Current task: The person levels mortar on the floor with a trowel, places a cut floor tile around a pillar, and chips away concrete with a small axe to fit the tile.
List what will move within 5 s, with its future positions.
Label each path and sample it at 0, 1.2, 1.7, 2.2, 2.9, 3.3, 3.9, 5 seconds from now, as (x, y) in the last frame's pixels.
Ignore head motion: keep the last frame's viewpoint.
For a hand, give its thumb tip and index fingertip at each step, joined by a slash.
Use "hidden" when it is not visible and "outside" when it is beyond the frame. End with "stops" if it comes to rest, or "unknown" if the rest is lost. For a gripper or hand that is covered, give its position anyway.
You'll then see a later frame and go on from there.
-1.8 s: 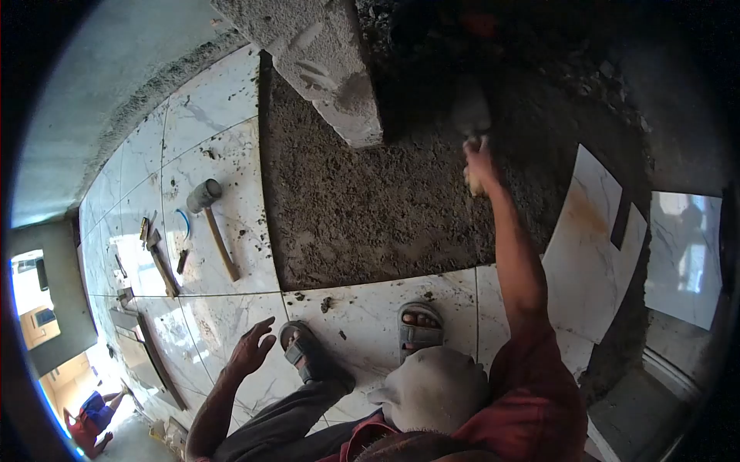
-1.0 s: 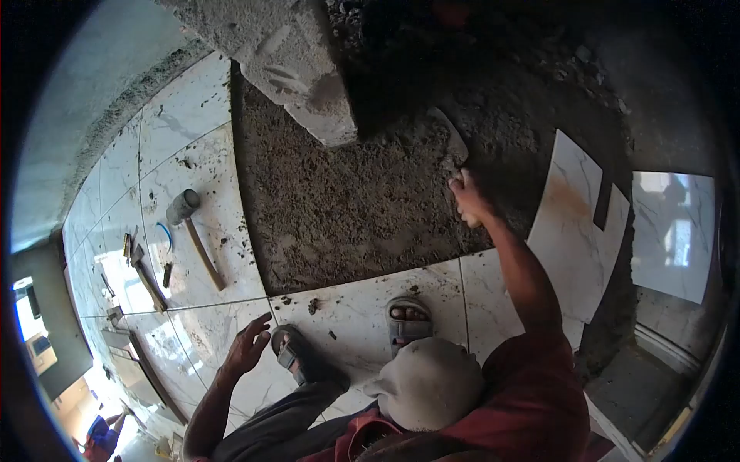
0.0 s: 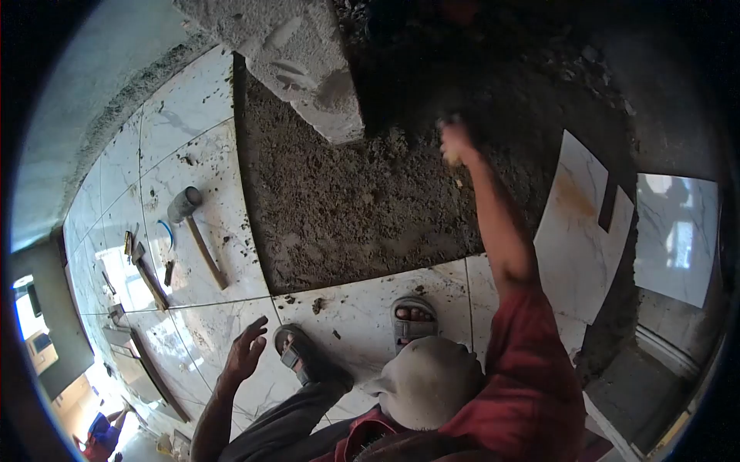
trowel with wooden handle: (446, 121) (422, 96) (418, 75) (407, 117) (443, 95) (438, 70) (448, 86) (449, 83)
right hand: (435, 124)/(440, 123) (416, 100)/(418, 86) (420, 76)/(419, 67) (400, 121)/(407, 117) (446, 108)/(444, 92) (437, 72)/(438, 68) (460, 86)/(454, 76) (448, 84)/(451, 77)

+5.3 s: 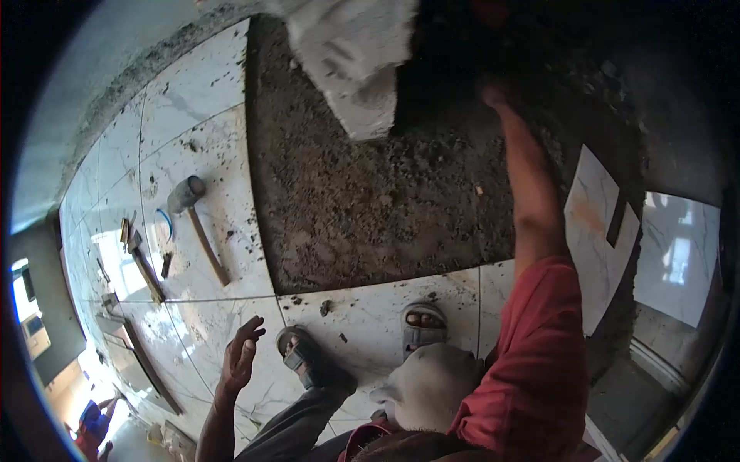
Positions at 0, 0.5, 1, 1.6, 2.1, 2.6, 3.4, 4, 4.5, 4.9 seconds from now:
trowel with wooden handle: (486, 83) (502, 131) (505, 117) (484, 118) (476, 151) (504, 126) (495, 125) (487, 120) (482, 130) (472, 116)
left hand: (250, 341)/(258, 322) (243, 353)/(250, 333) (253, 345)/(260, 325) (258, 337)/(266, 318) (255, 334)/(263, 314) (261, 339)/(267, 321) (269, 337)/(277, 317) (271, 348)/(278, 328) (274, 341)/(283, 321) (274, 340)/(283, 323)
right hand: (480, 77)/(488, 68) (493, 143)/(500, 145) (498, 121)/(505, 109) (476, 129)/(483, 125) (477, 165)/(482, 148) (493, 147)/(503, 140) (533, 105)/(529, 103) (483, 154)/(499, 140) (481, 161)/(483, 138) (463, 150)/(466, 126)

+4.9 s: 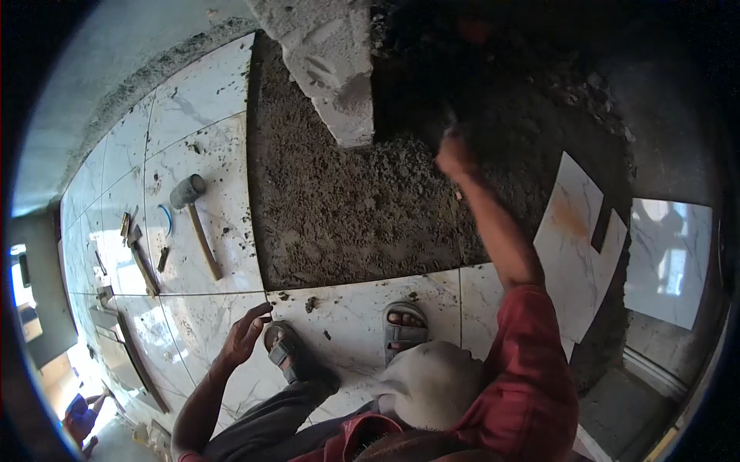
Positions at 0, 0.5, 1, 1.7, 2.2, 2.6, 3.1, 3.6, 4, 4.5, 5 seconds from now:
trowel with wooden handle: (450, 125) (435, 132) (472, 109) (429, 120) (430, 132) (437, 134) (454, 154) (440, 159) (508, 119) (447, 197) (475, 230)
left hand: (258, 321)/(268, 310) (260, 316)/(269, 303) (255, 314)/(265, 301) (254, 313)/(264, 301) (253, 312)/(264, 297) (257, 310)/(267, 296) (270, 277)/(276, 264) (323, 211)/(322, 197) (331, 220)/(333, 208) (336, 210)/(336, 198) (315, 222)/(317, 209)
right hand: (443, 157)/(445, 135) (441, 148)/(437, 125) (480, 120)/(481, 116) (436, 131)/(435, 117) (444, 147)/(436, 131) (452, 155)/(442, 139) (456, 181)/(457, 161) (452, 180)/(455, 161) (501, 143)/(505, 134) (455, 221)/(458, 205) (469, 241)/(466, 249)

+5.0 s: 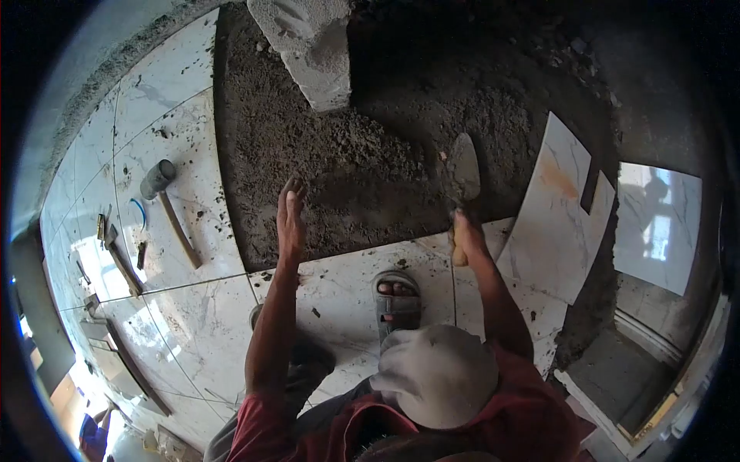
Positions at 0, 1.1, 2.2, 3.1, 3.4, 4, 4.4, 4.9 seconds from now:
trowel with wooden handle: (464, 191) (404, 109) (435, 188) (415, 244) (550, 306) (463, 197) (412, 124) (425, 191)
left hand: (292, 192)/(293, 179) (299, 193)/(305, 180) (346, 141)/(334, 127) (324, 164)/(319, 148) (335, 164)/(330, 150) (344, 177)/(336, 167) (345, 188)/(335, 171) (346, 183)/(334, 166)
right hand: (457, 203)/(454, 211) (407, 124)/(418, 121) (430, 210)/(435, 209) (414, 262)/(410, 266) (528, 333)/(531, 327) (460, 231)/(464, 224) (420, 152)/(423, 133) (425, 218)/(435, 203)

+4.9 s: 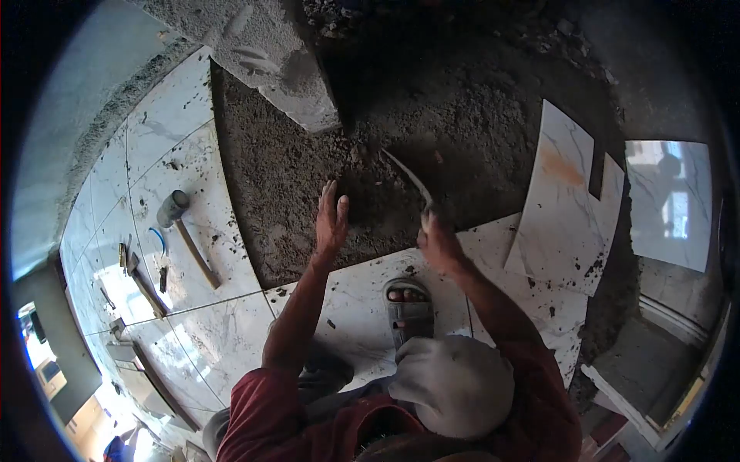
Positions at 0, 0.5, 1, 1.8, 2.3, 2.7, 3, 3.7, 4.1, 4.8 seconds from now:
trowel with wooden handle: (423, 196) (444, 193) (438, 198) (388, 221) (587, 294) (517, 262) (404, 171) (409, 185) (443, 175) (510, 97)
left hand: (344, 198)/(332, 182) (341, 192)/(327, 175) (381, 104)/(363, 84) (374, 192)/(356, 175) (363, 186)/(357, 169) (371, 207)/(370, 195) (365, 217)/(362, 202) (339, 218)/(337, 204) (341, 220)/(339, 207) (343, 222)/(341, 208)
right hand: (426, 223)/(434, 207) (435, 222)/(439, 213) (438, 222)/(438, 224) (383, 238)/(387, 234) (572, 320)/(575, 311) (523, 290)/(520, 282) (415, 191)/(416, 195) (424, 194)/(431, 196) (458, 175)/(464, 181) (480, 209)/(483, 196)

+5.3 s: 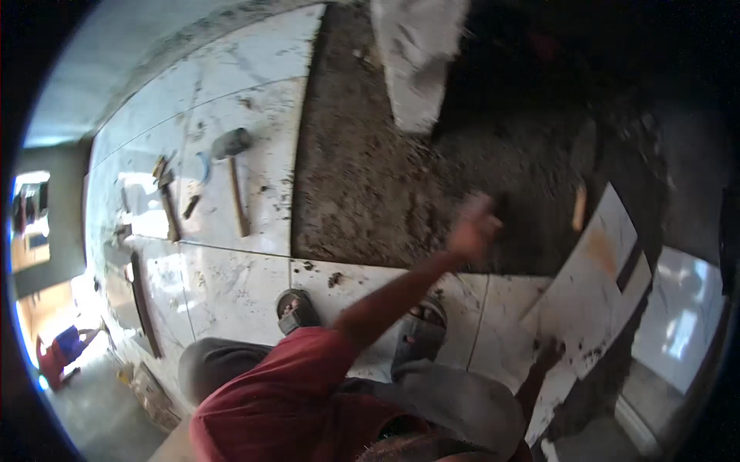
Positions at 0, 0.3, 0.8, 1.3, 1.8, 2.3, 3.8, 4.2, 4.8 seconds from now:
notched white marble tile with orange stain: (590, 283) (590, 283) (592, 291) (600, 280) (589, 277) (582, 275) (398, 268) (394, 257) (383, 204)
left hand: (488, 230)/(483, 203) (496, 293)/(503, 275) (479, 282)/(484, 276) (534, 265)/(544, 256) (545, 243)/(541, 242) (547, 244)/(544, 239) (295, 320)/(303, 323) (290, 305)/(300, 309) (282, 258)/(289, 268)
right hand: (549, 340)/(559, 339) (552, 339)/(561, 334) (573, 356)/(571, 348) (563, 349)/(567, 344) (566, 339)/(564, 329) (563, 329)/(564, 323) (524, 324)/(520, 320) (515, 297)/(514, 295) (509, 236)/(513, 236)

